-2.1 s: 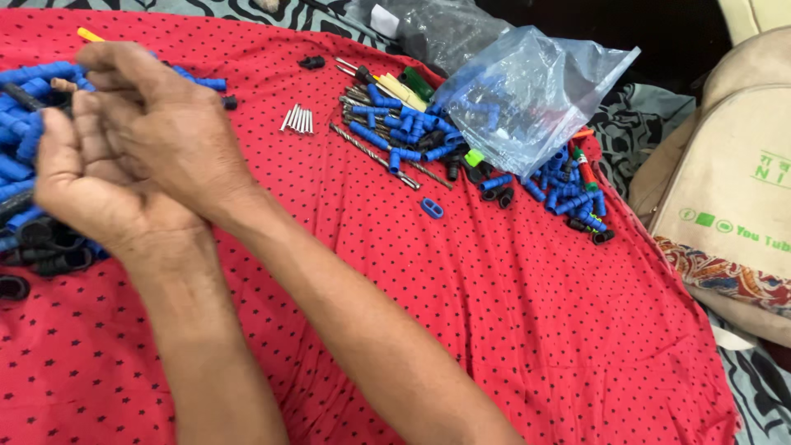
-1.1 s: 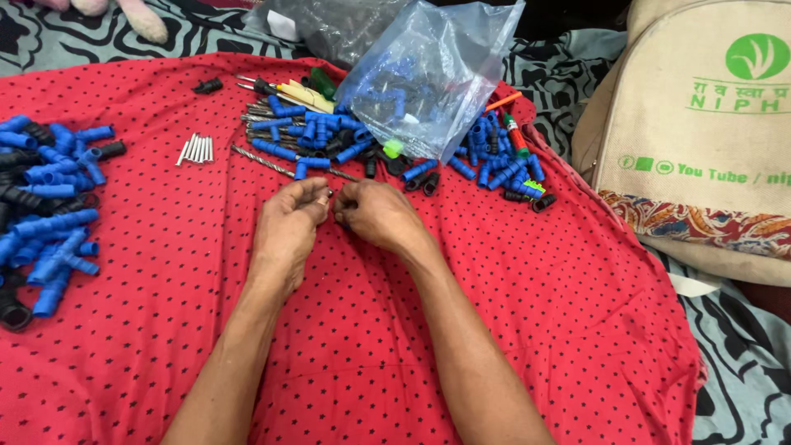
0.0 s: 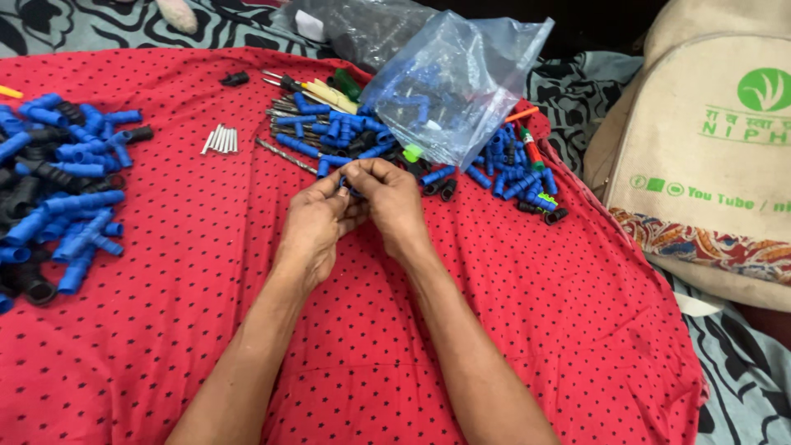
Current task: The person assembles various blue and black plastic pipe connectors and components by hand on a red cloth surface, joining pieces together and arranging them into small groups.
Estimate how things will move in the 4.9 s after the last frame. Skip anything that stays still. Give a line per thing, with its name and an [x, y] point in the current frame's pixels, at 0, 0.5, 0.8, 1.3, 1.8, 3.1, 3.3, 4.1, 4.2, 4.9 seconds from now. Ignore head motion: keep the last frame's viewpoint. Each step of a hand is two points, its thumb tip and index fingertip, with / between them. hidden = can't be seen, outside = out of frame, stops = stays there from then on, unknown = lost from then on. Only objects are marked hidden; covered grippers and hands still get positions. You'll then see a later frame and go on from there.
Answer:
blue oval plastic end clip: [345, 183] [297, 162] [266, 148] [211, 124] outside stops
left hand: [348, 191]/[362, 169] [344, 183]/[358, 173] [362, 178]/[352, 152] [220, 123]/[218, 105] [157, 141]/[151, 100] [324, 183]/[320, 157] [329, 182]/[322, 160] [331, 167]/[333, 167] [329, 168]/[326, 161] [325, 174]/[326, 162]
right hand: [350, 168]/[344, 174] [349, 175]/[344, 172] [353, 173]/[339, 157] [216, 115]/[193, 108] [156, 124]/[149, 110] [341, 181]/[342, 164] [343, 169]/[336, 164] [339, 166]/[333, 166] [340, 162]/[334, 162] [341, 166]/[342, 155]

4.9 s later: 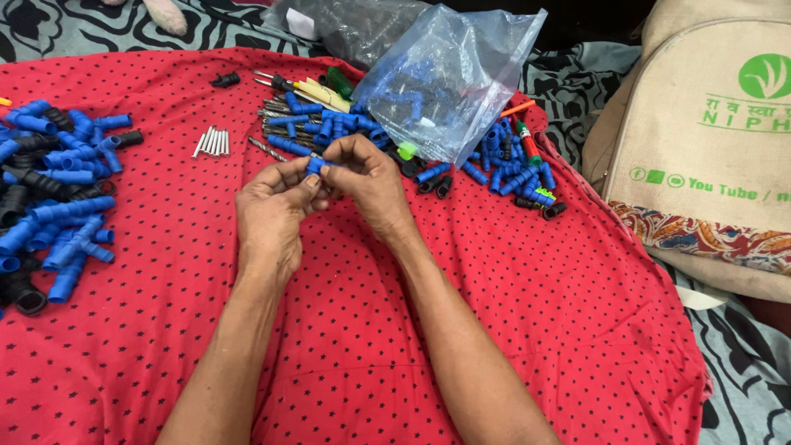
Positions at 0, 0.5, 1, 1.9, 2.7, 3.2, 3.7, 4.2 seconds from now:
blue T-shaped pipe connector: [316, 167] [313, 169] [305, 174] outside hidden hidden hidden hidden
bunch of blue and black connectors: [340, 126] [340, 126] [340, 126] [340, 126] [340, 126] [335, 137] [341, 152] [399, 214]
left hand: [312, 175]/[313, 163] [299, 173]/[298, 163] [302, 171]/[300, 158] [3, 165]/outside [314, 178]/[310, 145] [317, 193]/[311, 162] [314, 188]/[307, 163] [334, 199]/[330, 172]
right hand: [329, 167]/[329, 156] [318, 172]/[305, 160] [312, 162]/[308, 165] outside [362, 152]/[356, 140] [344, 130]/[345, 110] [316, 162]/[330, 143] [551, 139]/[545, 140]

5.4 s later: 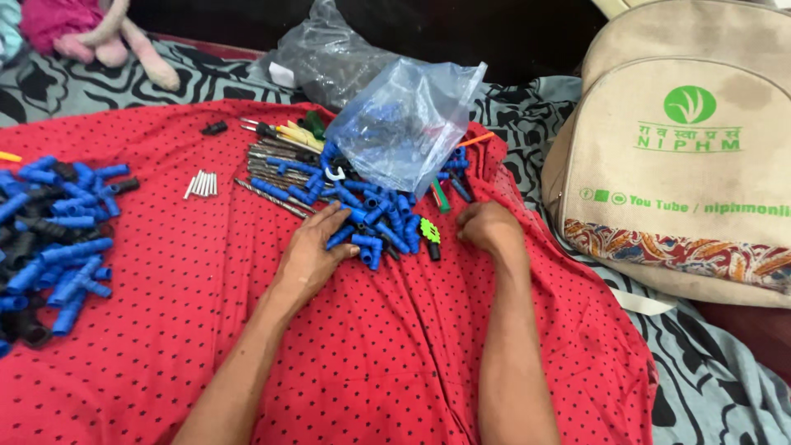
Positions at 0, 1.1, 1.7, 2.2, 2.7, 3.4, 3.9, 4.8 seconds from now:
bunch of blue and black connectors: [368, 225] [393, 233] [369, 233] stops
left hand: [354, 252]/[346, 211] [373, 211]/[373, 200] [367, 197]/[368, 197] [340, 187]/[338, 184] [320, 193]/[318, 188] [306, 187]/[308, 181] [304, 185]/[310, 183] [338, 202]/[336, 200]
right hand: [461, 231]/[460, 221] [384, 212]/[378, 199] [376, 189]/[370, 198] [351, 211]/[351, 198] [320, 218]/[320, 203] [307, 216]/[307, 209] [309, 224]/[309, 220] [316, 243]/[327, 255]

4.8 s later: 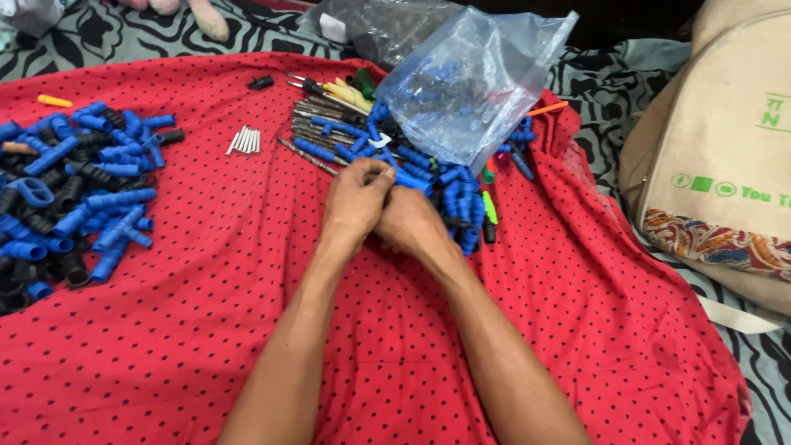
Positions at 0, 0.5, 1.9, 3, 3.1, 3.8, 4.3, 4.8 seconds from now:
blue straight pipe connector: hidden hidden [379, 180] [364, 179] [365, 182] [363, 215] [351, 206] [338, 196]
left hand: [391, 171]/[388, 169] [390, 181]/[390, 172] [364, 164]/[364, 161] [349, 149]/[358, 147] [349, 152]/[356, 147] [368, 159]/[371, 165] [372, 170]/[376, 170] [354, 168]/[361, 157]
right hand: [365, 213]/[374, 227] [387, 194]/[398, 192] [371, 185]/[375, 178] [373, 190]/[368, 177] [373, 189]/[365, 180] [364, 192]/[364, 185] [364, 215]/[355, 206] [354, 205]/[350, 194]

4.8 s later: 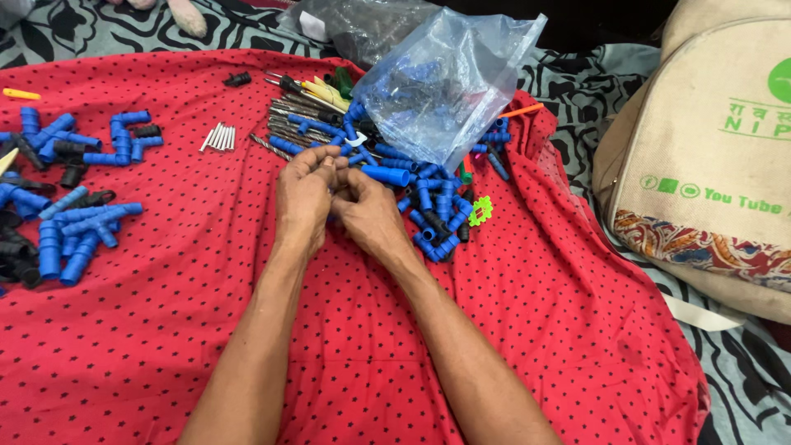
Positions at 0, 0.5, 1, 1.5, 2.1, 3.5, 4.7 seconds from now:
blue straight pipe connector: [290, 188] [281, 177] hidden hidden hidden [267, 214] [267, 214]
left hand: [332, 162]/[339, 150] [299, 146]/[299, 131] [299, 151]/[304, 155] [318, 148]/[329, 164] [348, 163]/[348, 155] [271, 182]/[284, 179] [268, 199]/[247, 186]
right hand: [331, 200]/[328, 189] [351, 175]/[345, 162] [357, 171]/[350, 164] [319, 195]/[321, 168] [347, 178]/[345, 162] [327, 208]/[319, 202] [386, 159]/[382, 155]

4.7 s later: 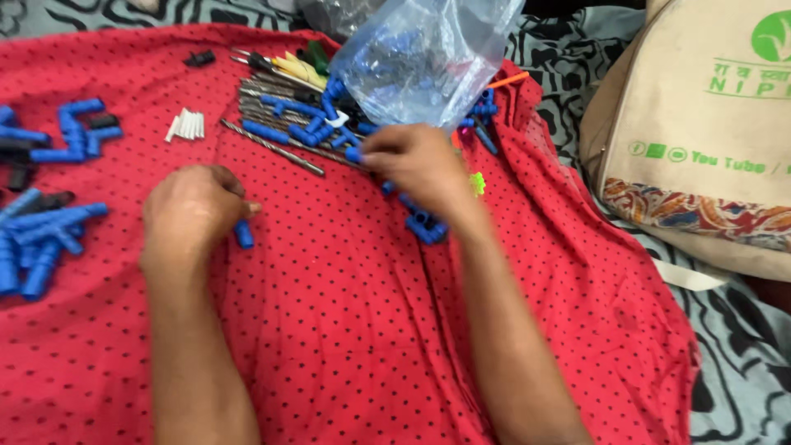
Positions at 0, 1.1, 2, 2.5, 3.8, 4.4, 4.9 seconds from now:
blue straight pipe connector: hidden [419, 176] [280, 245] hidden [276, 243] stops
blue straight pipe connector: hidden hidden hidden hidden [427, 196] [355, 210] [290, 236]
left hand: [255, 211]/[233, 199] [268, 188]/[262, 181] [276, 199]/[269, 200] [306, 172]/[313, 166] [373, 190]/[378, 183] [354, 193]/[356, 186] [274, 224]/[254, 217]
right hand: [371, 162]/[367, 158] [416, 159]/[405, 149] [288, 242]/[275, 226] [289, 246]/[284, 240] [431, 177]/[425, 172] [357, 181]/[347, 178] [295, 230]/[290, 210]

